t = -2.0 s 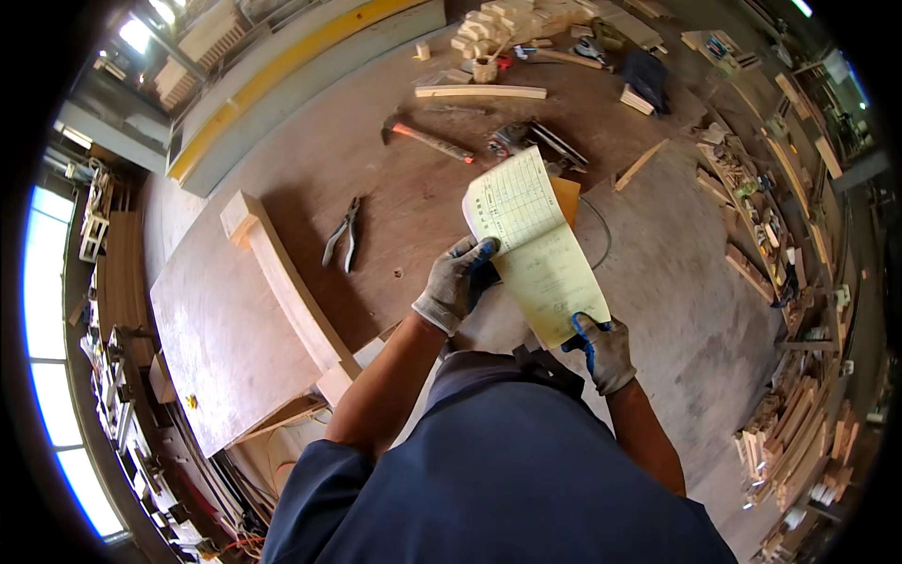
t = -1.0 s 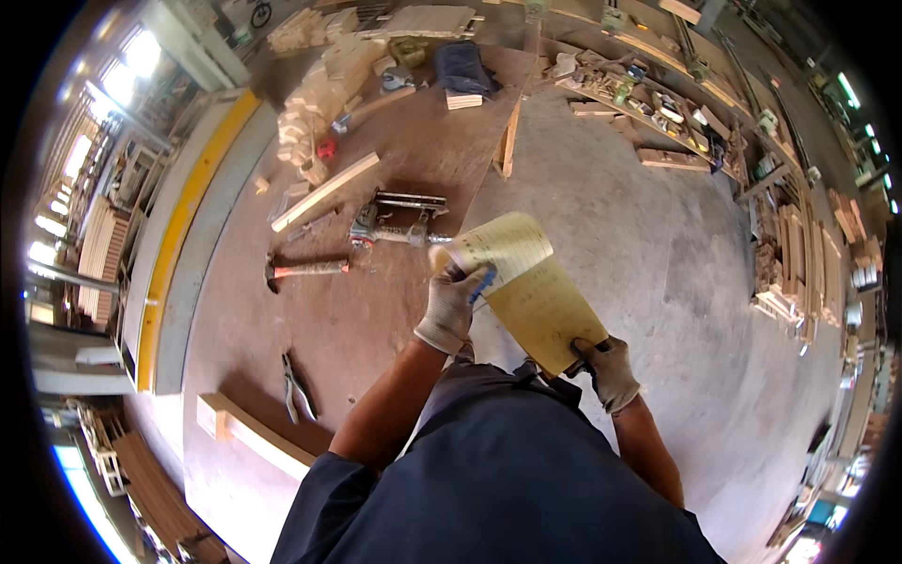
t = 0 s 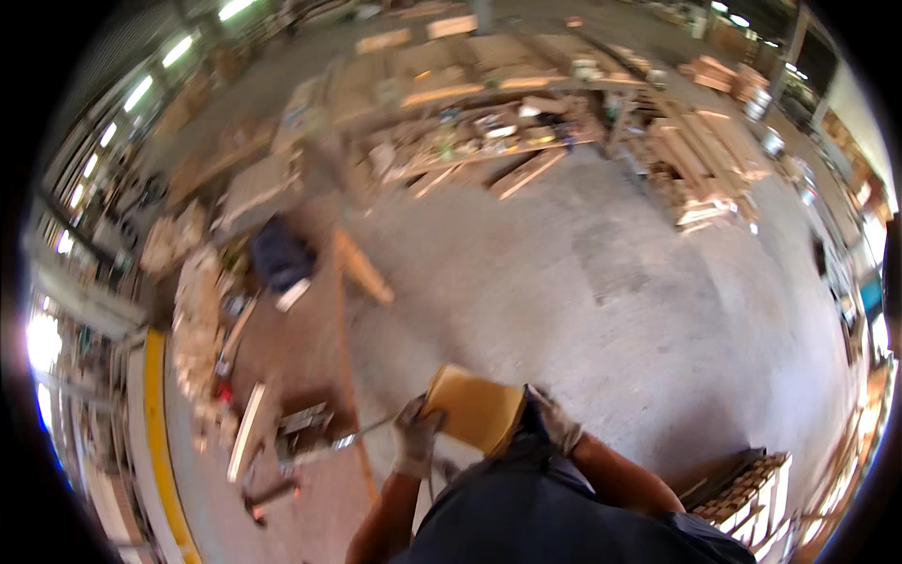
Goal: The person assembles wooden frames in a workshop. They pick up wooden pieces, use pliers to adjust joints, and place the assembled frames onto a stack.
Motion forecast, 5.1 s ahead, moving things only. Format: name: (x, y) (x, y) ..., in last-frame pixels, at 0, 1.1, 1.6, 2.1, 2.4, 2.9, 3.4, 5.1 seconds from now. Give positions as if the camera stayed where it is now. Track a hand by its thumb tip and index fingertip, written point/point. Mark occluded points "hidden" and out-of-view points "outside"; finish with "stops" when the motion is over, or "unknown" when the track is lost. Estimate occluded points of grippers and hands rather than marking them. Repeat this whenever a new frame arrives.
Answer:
yellow-brown paper notebook: (475, 409) (508, 223) (509, 195) (525, 149) (526, 163) (499, 200) (463, 121) hidden
left hand: (440, 413)/(433, 394) (472, 204)/(477, 205) (476, 177)/(484, 184) (504, 140)/(513, 151) (517, 170)/(522, 177) (493, 203)/(496, 206) (459, 139)/(461, 145) (460, 222)/(457, 227)
right hand: (526, 392)/(509, 395) (529, 236)/(525, 246) (531, 202)/(528, 210) (548, 155)/(542, 161) (539, 167)/(535, 174) (543, 181)/(540, 188) (556, 211)/(553, 218) (553, 238)/(553, 247)

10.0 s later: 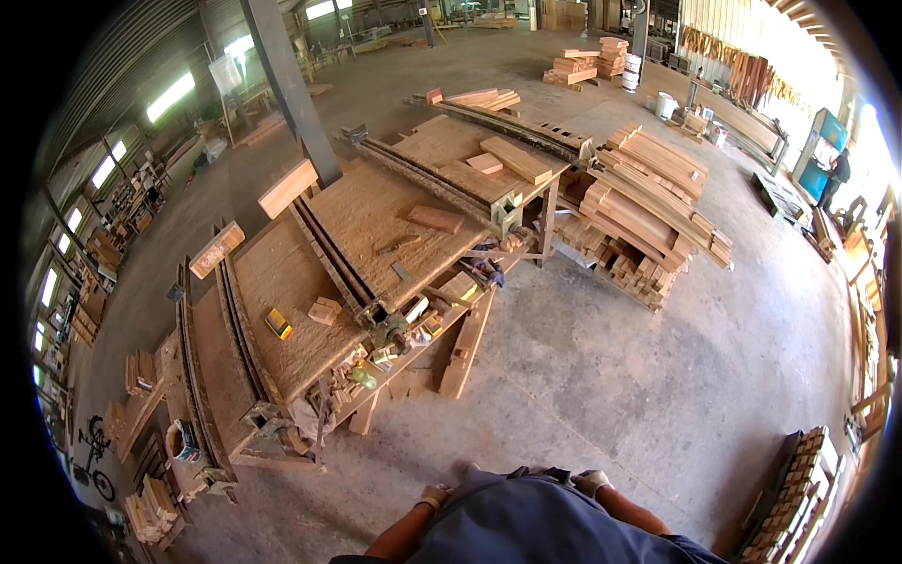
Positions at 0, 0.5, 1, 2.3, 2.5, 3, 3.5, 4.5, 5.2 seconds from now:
left hand: (456, 490)/(452, 489) (457, 490)/(451, 489) (456, 490)/(451, 490) (454, 470)/(454, 469) (491, 418)/(496, 408) outside/(687, 544) (712, 524)/(754, 425) (500, 461)/(492, 457) (585, 495)/(580, 486)
right hand: (571, 478)/(574, 481) (571, 478)/(574, 482) (571, 478)/(574, 481) (565, 488)/(569, 492) (562, 484)/(566, 488) (569, 488)/(573, 491) (580, 487)/(583, 490) (560, 562)/outside outside

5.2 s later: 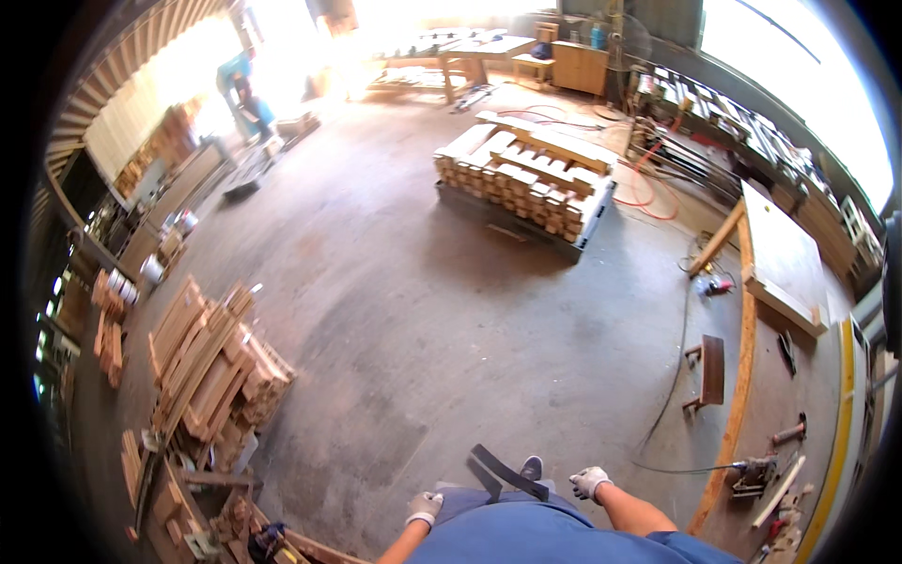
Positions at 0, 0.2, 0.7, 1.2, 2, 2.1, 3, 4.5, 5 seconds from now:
metal pliers with dark handles: (786, 351) (786, 351) (786, 351) (786, 351) (786, 351) (786, 351) (783, 358) (725, 308) (738, 259)
left hand: (440, 497)/(434, 499) (435, 471)/(433, 473) (466, 394)/(459, 397) (515, 375)/(509, 377) (606, 324)/(601, 322) (617, 313)/(612, 313) (732, 286)/(753, 283) (745, 283)/(763, 296) (746, 280)/(765, 298)
right hand: (569, 477)/(569, 483) (579, 466)/(582, 476) (575, 466)/(569, 475) (569, 481)/(562, 489) (676, 404)/(669, 407) (679, 401)/(672, 403) (767, 363)/(760, 374) (700, 317)/(700, 324) (711, 270)/(709, 276)

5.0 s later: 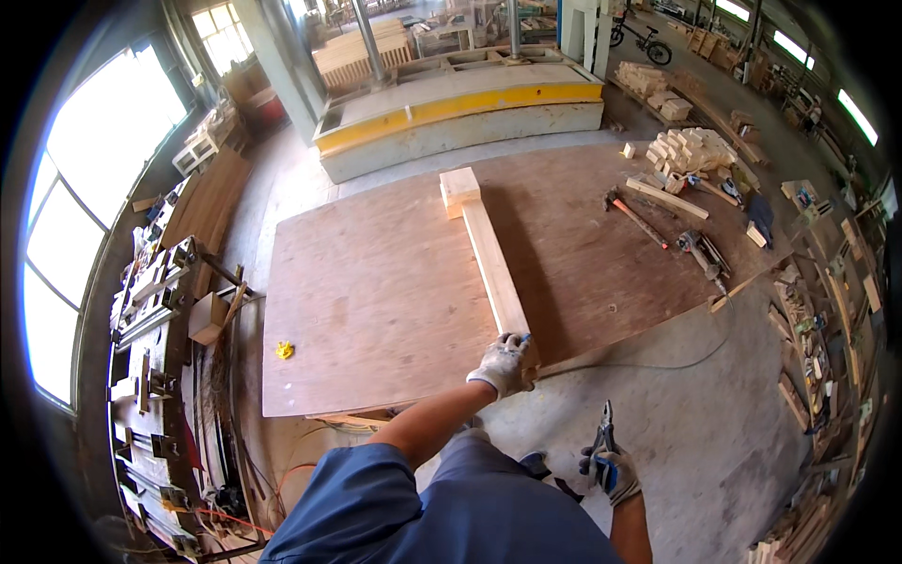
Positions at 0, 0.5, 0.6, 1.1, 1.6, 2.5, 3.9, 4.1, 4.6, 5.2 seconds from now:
metal pliers with dark handles: (605, 437) (540, 441) (540, 423) (538, 454) (534, 423) (518, 429) (511, 428) (515, 420) (521, 430) (571, 419)
wooden beam with block ends: (492, 271) (501, 267) (501, 268) (503, 271) (499, 269) (503, 277) (509, 281) (517, 293) stops
left hand: (532, 386)/(528, 336) (539, 383)/(538, 346) (537, 382)/(538, 346) (530, 385)/(537, 350) (526, 386)/(533, 349) (509, 372)/(503, 379) (513, 375)/(518, 371) (525, 383)/(530, 375) (510, 374)/(519, 361) (536, 343)/(560, 326)
right hand: (603, 456)/(596, 451) (544, 467)/(548, 460) (541, 460)/(550, 452) (537, 474)/(544, 467) (523, 450)/(523, 443) (505, 457)/(503, 453) (501, 453)/(497, 452) (500, 448)/(494, 451) (504, 452)/(498, 455) (559, 456)/(580, 449)

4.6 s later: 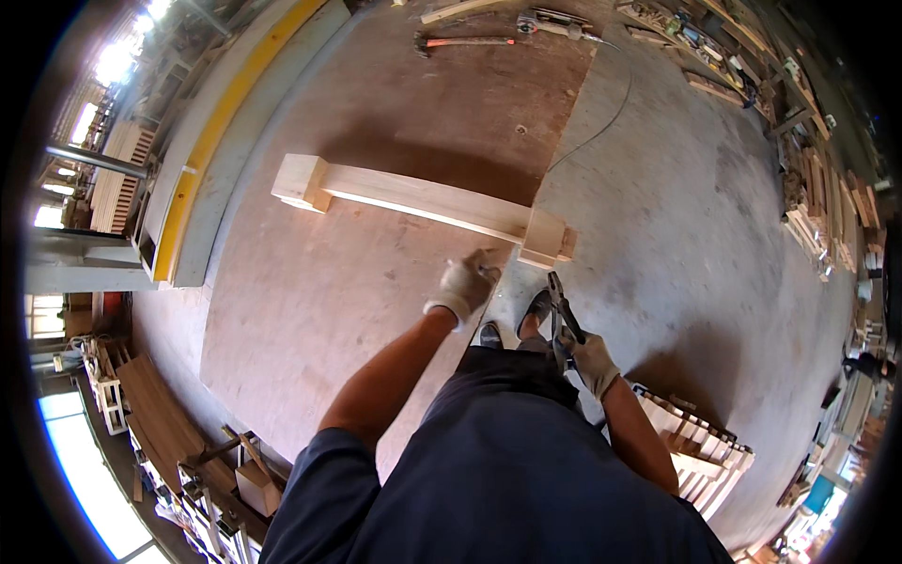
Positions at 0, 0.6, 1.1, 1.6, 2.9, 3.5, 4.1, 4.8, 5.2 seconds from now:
metal pliers with dark handles: (562, 309) (590, 261) (589, 274) (592, 273) (591, 294) (568, 327) (562, 335) (593, 346) (611, 363)
wooden beam with block ends: (426, 202) (422, 203) (422, 205) (423, 204) (421, 201) (406, 234) (383, 249) (433, 288) (438, 285)
left hand: (494, 270)/(488, 252) (485, 224)/(490, 189) (485, 224)/(490, 190) (486, 225)/(490, 191) (489, 224)/(494, 189) (469, 270)/(473, 232) (438, 277)/(437, 225) (521, 300)/(510, 248) (470, 303)/(459, 256)
right hand: (561, 334)/(558, 341) (606, 293)/(613, 270) (615, 301)/(616, 274) (625, 293)/(619, 268) (596, 324)/(597, 319) (577, 355)/(578, 352) (569, 364)/(570, 359) (595, 367)/(593, 367) (614, 388)/(618, 389)

